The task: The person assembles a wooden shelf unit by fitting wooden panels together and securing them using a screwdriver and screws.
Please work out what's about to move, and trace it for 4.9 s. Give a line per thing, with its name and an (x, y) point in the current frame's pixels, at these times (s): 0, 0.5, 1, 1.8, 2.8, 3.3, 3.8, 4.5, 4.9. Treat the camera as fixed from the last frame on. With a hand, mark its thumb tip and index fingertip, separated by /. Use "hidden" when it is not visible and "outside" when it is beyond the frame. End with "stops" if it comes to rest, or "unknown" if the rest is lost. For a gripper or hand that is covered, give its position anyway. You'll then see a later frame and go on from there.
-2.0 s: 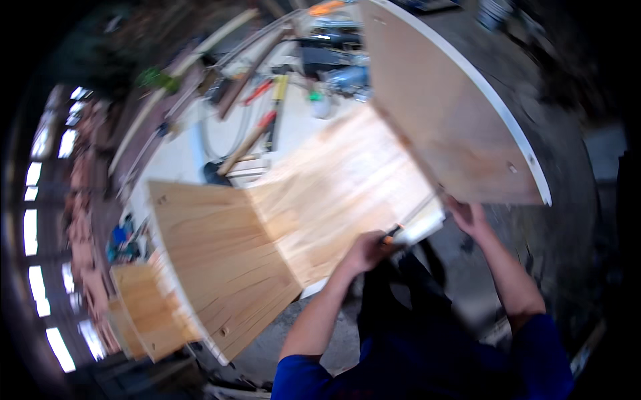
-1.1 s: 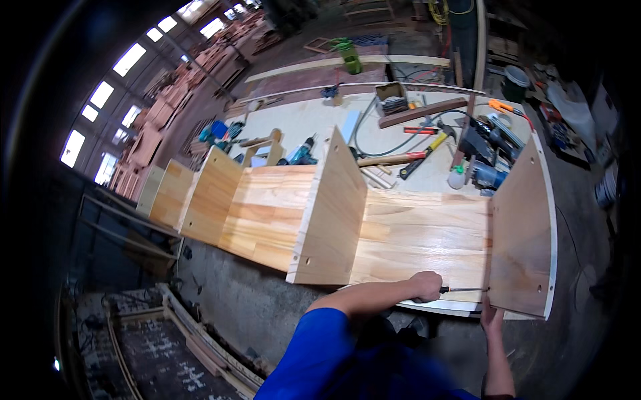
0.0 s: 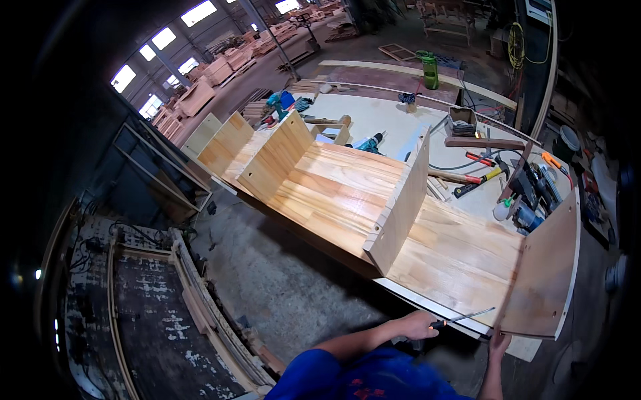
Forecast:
black and orange screwdriver: (453, 320) (437, 333) (372, 317) (318, 283) (321, 303) (306, 297) (281, 287) (298, 303) (376, 324)
small metal cam lock screw: hidden hidden hidden (277, 256) (285, 273) (279, 268) (262, 259) hidden hidden
left hand: (435, 334)/(427, 330) (417, 342)/(415, 337) (336, 297)/(341, 302) (272, 253)/(281, 248) (281, 272)/(284, 268) (276, 270)/(277, 266) (259, 259)/(262, 256) (284, 267)/(291, 266) (384, 297)/(393, 290)
right hand: (500, 328)/(502, 323) (427, 334)/(427, 324) (356, 326)/(357, 322) (327, 302)/(326, 289) (332, 321)/(329, 314) (312, 311)/(310, 308) (281, 299)/(285, 296) (297, 314)/(301, 312) (364, 336)/(369, 331)

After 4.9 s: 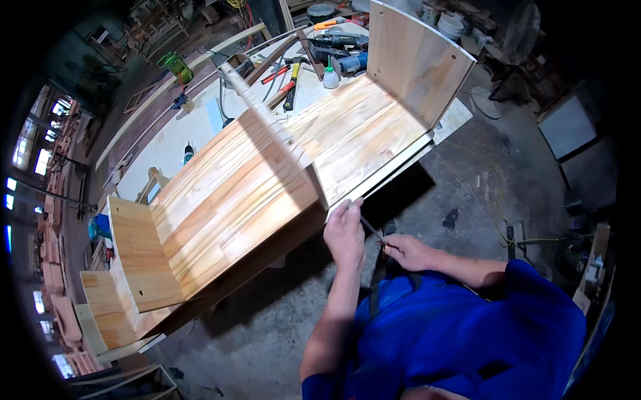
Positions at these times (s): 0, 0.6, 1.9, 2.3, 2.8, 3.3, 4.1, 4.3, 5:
black and orange screwdriver: (376, 234) (378, 149) hidden hidden (346, 105) (346, 104) (349, 98) (352, 98) (345, 106)
small metal cam lock screw: hidden (373, 105) hidden hidden (374, 88) (373, 87) (373, 83) (376, 84) (373, 91)
left hand: (352, 207)/(348, 198) (378, 103)/(371, 105) (373, 85)/(369, 86) (365, 83)/(362, 84) (333, 105)/(324, 122) (332, 106)/(330, 119) (341, 101)/(333, 114) (344, 108)/(334, 113) (340, 110)/(331, 115)
right hand: (385, 250)/(379, 245) (377, 147)/(376, 157) (340, 130)/(341, 132) (341, 104)/(342, 109) (345, 101)/(341, 106) (346, 100)/(343, 107) (359, 96)/(355, 98) (361, 95)/(356, 99) (364, 102)/(359, 105)

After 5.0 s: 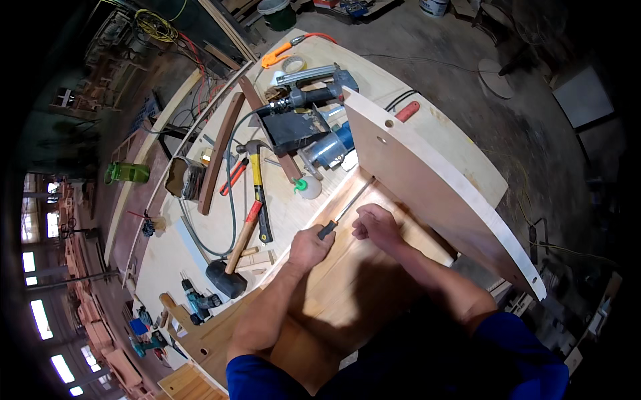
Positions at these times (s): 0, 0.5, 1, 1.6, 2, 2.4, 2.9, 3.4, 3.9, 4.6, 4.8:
black and orange screwdriver: (339, 217) (325, 219) (364, 256) (291, 222) (272, 228) stops
spare metal cam lock screws: hidden hidden hidden (346, 315) (326, 287) (299, 245) (360, 323) (385, 349) (372, 377) outside outside
left hand: (332, 232)/(322, 235) (327, 234)/(322, 246) (387, 272)/(376, 272) (336, 303)/(342, 312) (313, 281)/(315, 282) (286, 240)/(287, 240) (352, 312)/(355, 317) (374, 339)/(377, 343) (359, 373)/(359, 369) outside outside/(324, 398)
right hand: (363, 212)/(357, 211) (374, 257)/(368, 254) (386, 270)/(383, 272) (299, 233)/(304, 240) (340, 263)/(335, 255) (375, 279)/(366, 278) (390, 315)/(382, 313) (529, 251)/(522, 217) (398, 385)/(376, 381) outside/(297, 385) (322, 330)/(321, 320)

